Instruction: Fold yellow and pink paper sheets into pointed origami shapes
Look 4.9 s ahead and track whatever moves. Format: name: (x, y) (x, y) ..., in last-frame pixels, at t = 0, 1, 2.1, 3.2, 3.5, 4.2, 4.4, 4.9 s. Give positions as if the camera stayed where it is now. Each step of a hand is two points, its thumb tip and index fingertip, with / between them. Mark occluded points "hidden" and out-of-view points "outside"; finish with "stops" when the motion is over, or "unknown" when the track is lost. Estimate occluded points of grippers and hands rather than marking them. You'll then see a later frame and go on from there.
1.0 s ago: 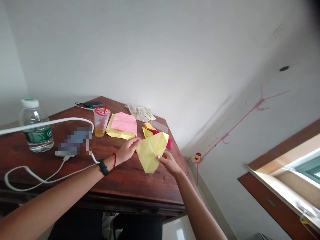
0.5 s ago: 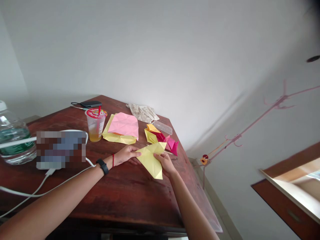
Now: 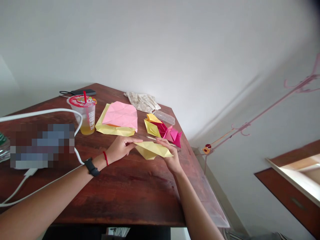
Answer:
yellow origami paper with a pointed tip: (153, 149) (152, 148) (151, 157) (152, 155) (146, 158) (147, 160) (147, 159) (144, 159)
left hand: (138, 144)/(143, 142) (143, 148)/(138, 147) (147, 165)/(143, 167) (141, 156)/(144, 156) (134, 153)/(142, 152) (137, 159)/(136, 162) (136, 158)/(137, 160) (136, 161)/(136, 164)
right hand: (156, 153)/(157, 143) (156, 148)/(157, 144) (156, 147)/(156, 149) (158, 151)/(157, 154) (152, 159)/(151, 157) (152, 161)/(150, 163) (152, 160)/(149, 161) (147, 164)/(145, 168)

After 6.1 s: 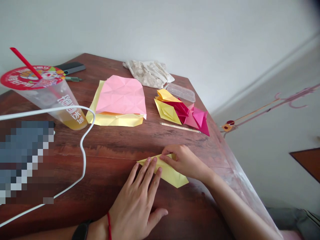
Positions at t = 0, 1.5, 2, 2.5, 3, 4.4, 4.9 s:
left hand: (166, 212)/(165, 171) (160, 197)/(158, 163) (159, 192)/(158, 160) (166, 191)/(158, 161) (174, 193)/(161, 159) (137, 162)/(136, 154) (148, 158)/(143, 157)
right hand: (162, 156)/(163, 160) (168, 153)/(168, 156) (168, 152)/(167, 155) (168, 152)/(169, 154) (168, 151)/(163, 156) (169, 152)/(165, 155) (169, 152)/(166, 155)

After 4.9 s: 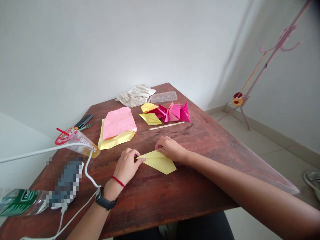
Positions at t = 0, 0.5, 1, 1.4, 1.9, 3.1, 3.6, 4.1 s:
yellow origami paper with a pointed tip: (158, 161) (157, 162) (144, 168) (143, 169) (143, 170) (146, 167) stops
left hand: (144, 158)/(140, 159) (144, 150)/(139, 150) (141, 146)/(141, 144) (137, 145)/(142, 144) (136, 145)/(141, 143) (138, 145)/(143, 145) (136, 143)/(140, 147) (138, 146)/(140, 147)
right hand: (159, 149)/(158, 152) (158, 150)/(154, 153) (147, 160)/(152, 161) (147, 161)/(153, 161) (146, 160)/(153, 159) (147, 158)/(153, 156) (146, 160)/(151, 158) (147, 157)/(149, 156)

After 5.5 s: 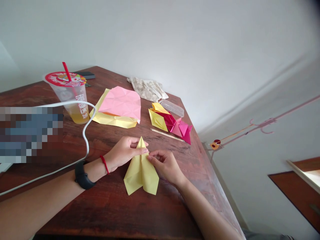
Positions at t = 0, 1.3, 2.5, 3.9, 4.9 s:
yellow origami paper with a pointed tip: (142, 171) (145, 171) (151, 173) (153, 175) (153, 168)
left hand: (151, 154)/(148, 150) (144, 135)/(144, 139) (147, 160)/(151, 154) (154, 173)/(151, 153) (149, 144)/(150, 140)
right hand: (146, 157)/(146, 160) (147, 157)/(146, 162) (155, 158)/(153, 161) (156, 159)/(155, 158) (157, 154)/(156, 153)

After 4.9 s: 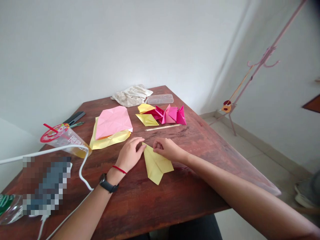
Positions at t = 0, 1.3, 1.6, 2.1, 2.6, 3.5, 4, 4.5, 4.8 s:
yellow origami paper with a pointed tip: (157, 164) (146, 183) (149, 184) (158, 174) (169, 154) (153, 166) (137, 173) (137, 171) (131, 164)
left hand: (144, 146)/(145, 142) (145, 151)/(144, 152) (144, 150)/(142, 154) (146, 148)/(148, 144) (146, 152)/(146, 151) (147, 155)/(147, 145) (142, 158)/(145, 159) (135, 162)/(142, 154) (155, 187)/(149, 159)
right hand: (155, 150)/(155, 150) (142, 156)/(148, 159) (143, 157)/(149, 160) (144, 150)/(150, 147) (147, 155)/(149, 157) (149, 143)/(158, 136) (150, 166)/(145, 165) (147, 174)/(145, 169) (148, 162)/(147, 167)

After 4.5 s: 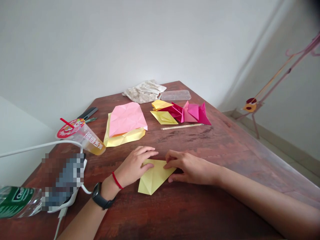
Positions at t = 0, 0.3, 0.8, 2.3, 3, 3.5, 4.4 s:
yellow origami paper with a pointed tip: (155, 175) (148, 166) (156, 173) (152, 165) (154, 165) (151, 164) (157, 167)
left hand: (153, 165)/(160, 156) (179, 197)/(169, 162) (165, 193)/(156, 162) (147, 162)/(143, 171) (146, 159)/(148, 156) (173, 183)/(172, 163) (162, 170)/(170, 166)
right hand: (169, 180)/(164, 174) (169, 166)/(168, 171) (169, 165)/(165, 168) (164, 164)/(165, 165) (173, 162)/(172, 165) (179, 160)/(175, 162) (178, 162)/(176, 165)

